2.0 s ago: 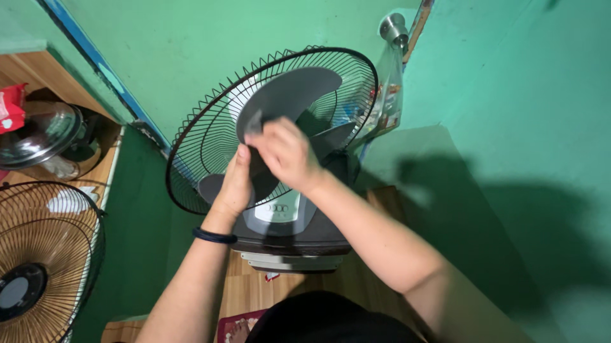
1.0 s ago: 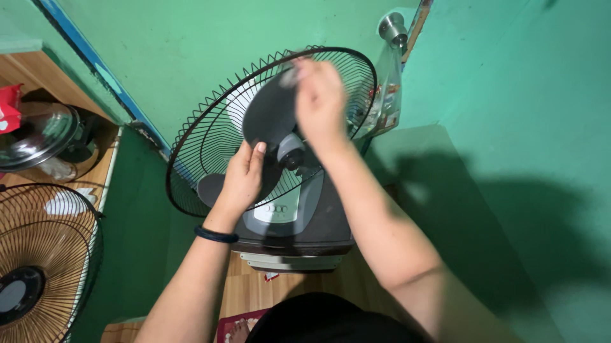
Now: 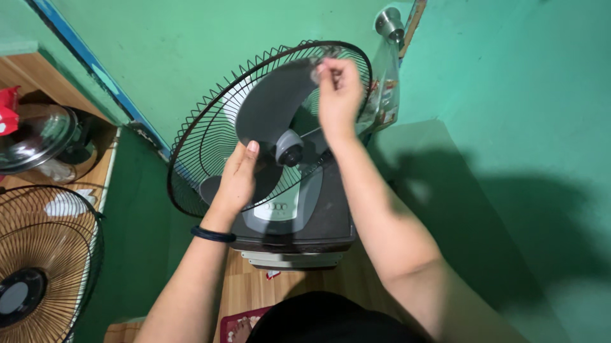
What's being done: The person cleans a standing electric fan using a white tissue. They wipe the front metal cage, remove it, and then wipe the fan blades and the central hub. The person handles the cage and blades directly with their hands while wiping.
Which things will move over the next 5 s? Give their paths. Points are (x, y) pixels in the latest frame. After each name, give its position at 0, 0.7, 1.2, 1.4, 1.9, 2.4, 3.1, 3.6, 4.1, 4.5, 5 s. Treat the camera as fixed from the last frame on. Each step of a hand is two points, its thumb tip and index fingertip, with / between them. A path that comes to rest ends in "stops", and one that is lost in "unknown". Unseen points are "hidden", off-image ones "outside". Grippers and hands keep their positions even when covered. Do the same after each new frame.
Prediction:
crumpled white tissue: (320, 69) (301, 99) (314, 88) (325, 77) (251, 142) (254, 133) (287, 134) (293, 125) (307, 128) (298, 167) (307, 157)
gray three-blade fan propeller: (273, 122) (268, 121) (265, 124) (268, 125) (267, 118) (266, 113) (258, 137) (259, 134) (268, 137) (273, 139) (273, 150)
left hand: (253, 145)/(262, 133) (247, 142)/(260, 132) (240, 144)/(253, 137) (234, 143)/(244, 125) (217, 132)/(246, 123) (216, 131)/(248, 121) (203, 172)/(236, 150) (219, 167)/(250, 152) (243, 167)/(252, 154) (254, 170)/(265, 171) (275, 217)/(280, 209)
right hand: (315, 70)/(315, 69) (300, 100)/(300, 99) (317, 85)/(317, 88) (327, 75)/(333, 70) (259, 163)/(254, 158) (259, 147)/(259, 143) (291, 145)/(288, 141) (289, 132)/(293, 135) (310, 136)/(309, 134) (287, 176)/(291, 174) (298, 155)/(312, 149)

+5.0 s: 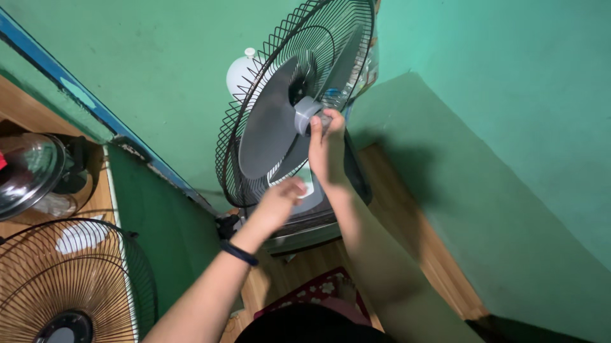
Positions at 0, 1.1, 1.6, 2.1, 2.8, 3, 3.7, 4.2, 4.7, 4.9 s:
crumpled white tissue: (324, 119) hidden hidden hidden (330, 140) (328, 148) (324, 138) (326, 139) (315, 152) (331, 140)
gray three-blade fan propeller: (288, 119) (305, 91) (294, 96) (295, 102) (299, 103) (298, 105) (292, 100) stops
left hand: (303, 186)/(303, 178) (292, 143)/(286, 107) (293, 146)/(292, 132) (295, 146)/(291, 138) (313, 135)/(297, 131) (317, 127)/(293, 118) (312, 126)/(292, 128) (314, 126)/(294, 124) (305, 137)/(291, 130) (311, 134)/(292, 125)
right hand: (315, 118)/(326, 110) (324, 116)/(326, 115) (322, 128)/(332, 117) (332, 138)/(335, 128) (349, 125)/(328, 133) (341, 123)/(321, 141) (312, 138)/(324, 129) (312, 143)/(325, 126) (324, 125)/(310, 152) (320, 138)/(327, 129)

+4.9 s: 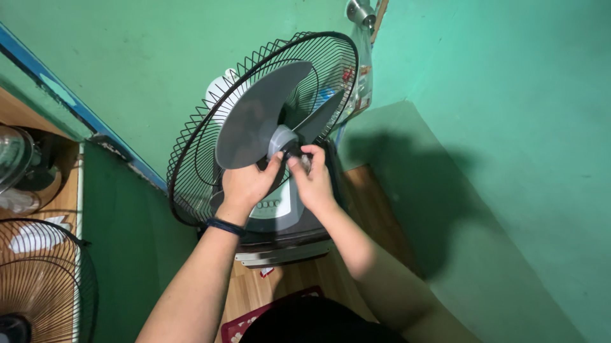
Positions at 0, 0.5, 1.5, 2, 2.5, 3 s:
crumpled white tissue: (305, 163) (296, 169) (301, 165) (290, 168) stops
right hand: (293, 161)/(303, 151) (304, 152)/(298, 164) (284, 164)/(303, 148) (298, 146)/(290, 167) (278, 166)/(298, 146) (301, 143)/(293, 160)

